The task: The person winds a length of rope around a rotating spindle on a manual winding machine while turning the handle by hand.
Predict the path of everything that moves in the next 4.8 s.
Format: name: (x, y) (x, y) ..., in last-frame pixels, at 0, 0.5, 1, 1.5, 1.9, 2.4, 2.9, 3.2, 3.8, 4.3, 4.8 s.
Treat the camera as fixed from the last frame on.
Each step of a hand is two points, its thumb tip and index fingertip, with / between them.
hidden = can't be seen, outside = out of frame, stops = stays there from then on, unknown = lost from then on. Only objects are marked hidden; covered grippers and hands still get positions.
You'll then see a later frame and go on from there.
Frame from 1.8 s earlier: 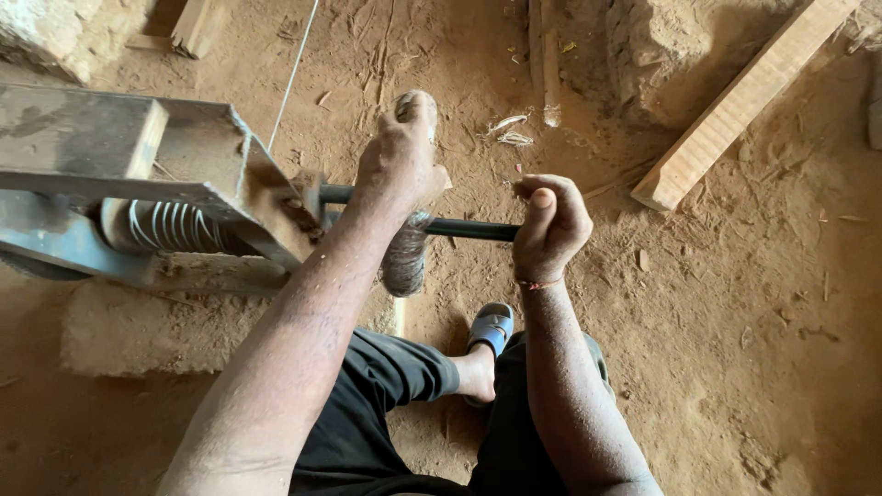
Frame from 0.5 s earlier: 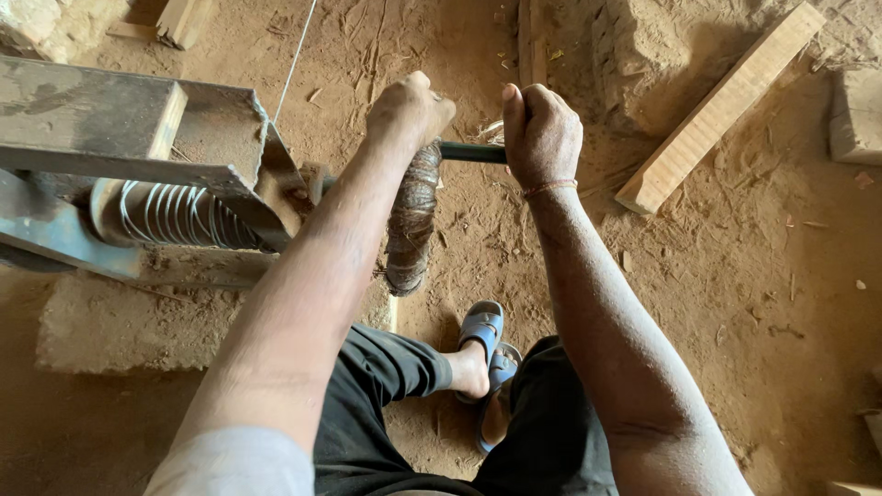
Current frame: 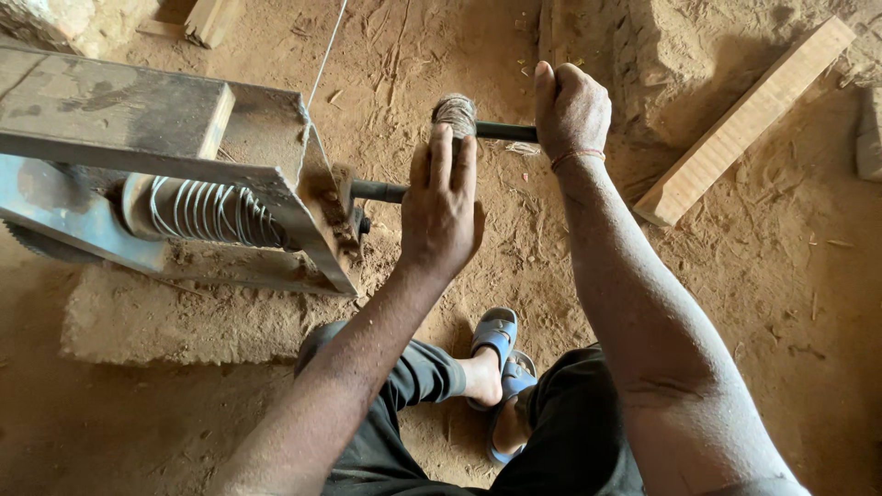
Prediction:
cloth-wrapped handwheel with crank handle: (446, 186) (447, 192) (445, 197) (447, 203) (447, 205) (444, 210) (442, 202) (443, 203) (438, 207) stops
left hand: (461, 195)/(459, 133) (467, 198)/(457, 130) (467, 181)/(460, 104) (471, 151)/(457, 103) (477, 140)/(464, 114) (472, 119)/(463, 118) (455, 226)/(462, 159) (464, 187)/(464, 110) (472, 144)/(453, 108) (460, 206)/(452, 134) (455, 218)/(452, 146)
right hand: (541, 63)/(556, 97) (526, 62)/(540, 91) (501, 96)/(514, 108) (485, 128)/(494, 127) (487, 146)/(492, 140) (478, 155)/(484, 155) (467, 174)/(477, 181) (468, 202)/(474, 205) (457, 232)/(467, 231) (457, 254)/(463, 251) (450, 269)/(466, 272)

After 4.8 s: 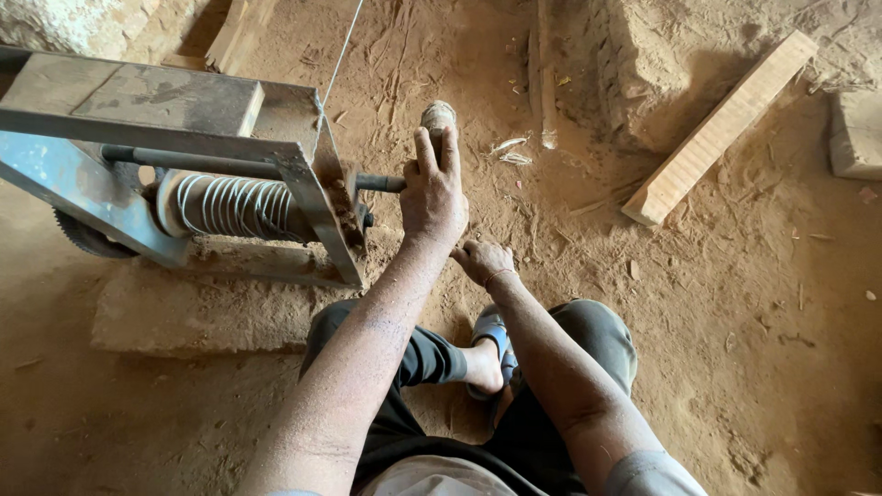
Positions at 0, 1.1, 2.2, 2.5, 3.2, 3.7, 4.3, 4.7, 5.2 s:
left hand: (451, 191)/(445, 125) (450, 173)/(447, 103) (454, 135)/(443, 101) (453, 135)/(441, 109) (454, 128)/(451, 122) (457, 134)/(447, 133) (420, 241)/(413, 229) (427, 245)/(428, 240) (429, 219)/(435, 231)
right hand: (450, 252)/(465, 258) (451, 272)/(466, 271) (464, 261)/(469, 257) (468, 261)/(472, 250) (527, 219)/(511, 225) (552, 218)/(531, 218) (549, 213)/(530, 213) (546, 203)/(529, 200) (548, 173)/(535, 169)

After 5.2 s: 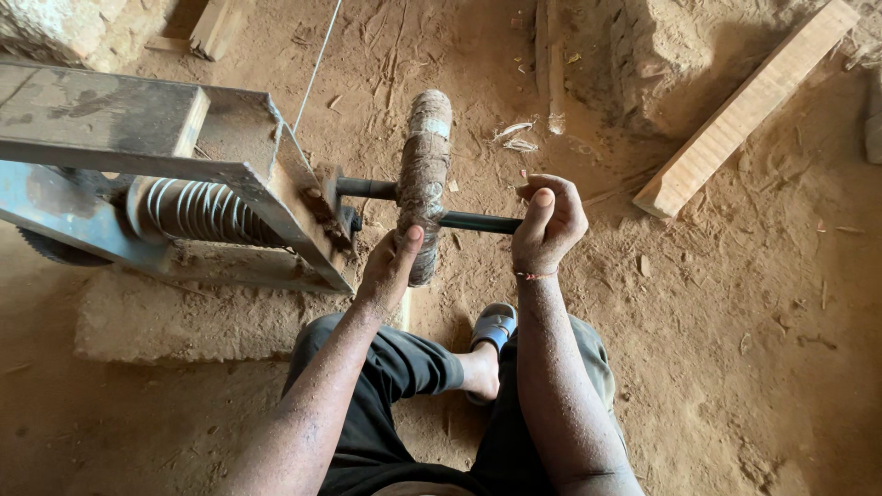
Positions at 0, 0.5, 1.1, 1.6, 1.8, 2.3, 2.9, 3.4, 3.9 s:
left hand: (414, 234)/(425, 241) (422, 282)/(420, 257) (421, 270)/(417, 259) (412, 266)/(414, 240) (406, 264)/(409, 229) (412, 249)/(416, 242) (426, 274)/(391, 218) (426, 263)/(395, 205) (428, 243)/(398, 195)
right hand: (548, 189)/(535, 179) (543, 138)/(535, 149) (524, 90)/(528, 129) (522, 68)/(533, 109) (522, 62)/(533, 100) (518, 53)/(529, 87) (518, 45)/(526, 79) (516, 45)/(524, 79) (491, 73)/(506, 94)

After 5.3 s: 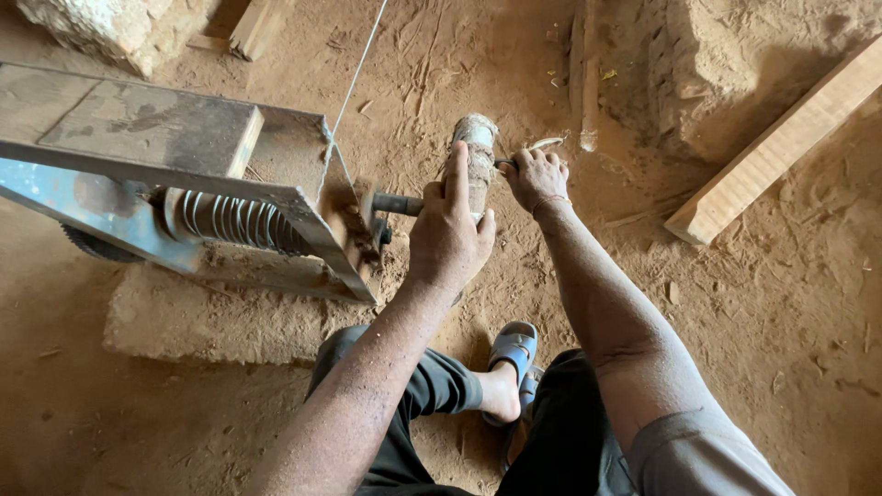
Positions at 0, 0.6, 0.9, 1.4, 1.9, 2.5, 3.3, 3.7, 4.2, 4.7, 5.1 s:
left hand: (487, 211)/(451, 141) (484, 181)/(452, 108) (477, 171)/(449, 104) (473, 157)/(451, 105) (480, 145)/(461, 116) (477, 134)/(457, 118) (477, 208)/(464, 137) (467, 216)/(461, 148) (471, 202)/(465, 132) (469, 183)/(460, 113) (471, 160)/(459, 114)
right hand: (501, 168)/(515, 162) (493, 190)/(509, 171) (488, 209)/(504, 179) (486, 219)/(500, 191) (483, 227)/(497, 208) (479, 237)/(496, 228) (471, 266)/(492, 255) (471, 278)/(491, 269) (470, 290)/(492, 287) (469, 300)/(489, 294) (472, 303)/(490, 297)

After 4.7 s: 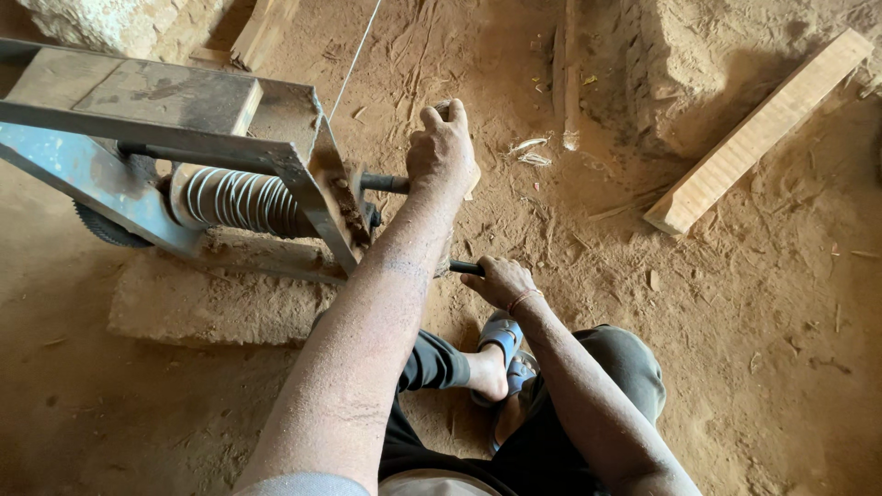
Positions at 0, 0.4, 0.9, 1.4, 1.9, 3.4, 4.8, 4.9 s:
cloth-wrapped handwheel with crank handle: (440, 190) (443, 186) (448, 187) (453, 187) (445, 190) (454, 188) (455, 184) (454, 172)
left hand: (460, 163)/(450, 99) (461, 142)/(450, 101) (466, 131)/(450, 108) (464, 127)/(459, 121) (464, 105)/(451, 89) (467, 144)/(461, 104) (471, 114)/(462, 104) (471, 102)/(457, 97)
right hand: (462, 279)/(481, 275) (465, 281)/(481, 277) (470, 281)/(484, 279) (472, 280)/(486, 274) (472, 284)/(482, 272) (523, 221)/(519, 214) (535, 142)/(534, 161) (534, 140)/(533, 156)

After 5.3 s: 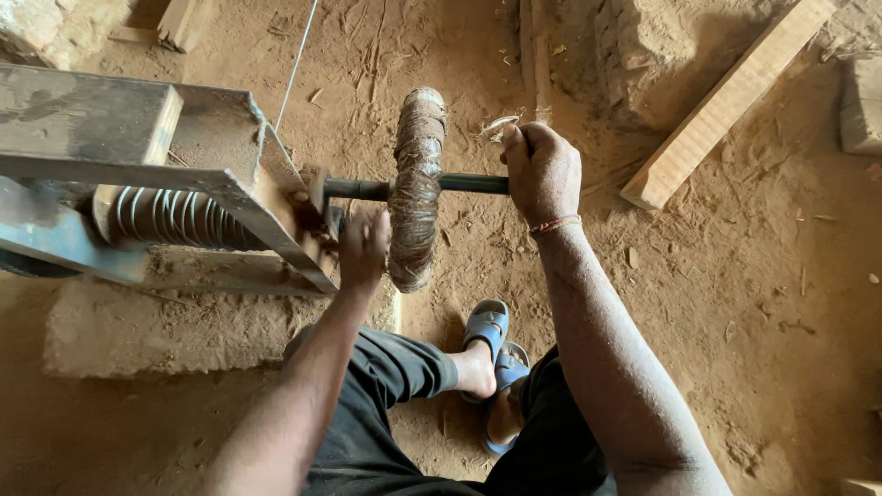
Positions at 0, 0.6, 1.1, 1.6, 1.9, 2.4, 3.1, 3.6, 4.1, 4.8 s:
left hand: (373, 216)/(381, 232) (374, 237)/(411, 247) (377, 247)/(405, 231) (411, 262)/(397, 221) (417, 278)/(397, 229) (429, 288)/(415, 257) (432, 266)/(419, 249) (426, 243)/(419, 240) (440, 246)/(371, 192) (437, 202)/(377, 137)
right hand: (510, 126)/(511, 146) (503, 101)/(504, 125) (504, 79)/(508, 106) (503, 69)/(506, 96) (505, 62)/(510, 89) (508, 57)/(515, 81) (500, 63)/(508, 87) (461, 123)/(476, 110) (457, 126)/(469, 117) (453, 151)/(465, 140)

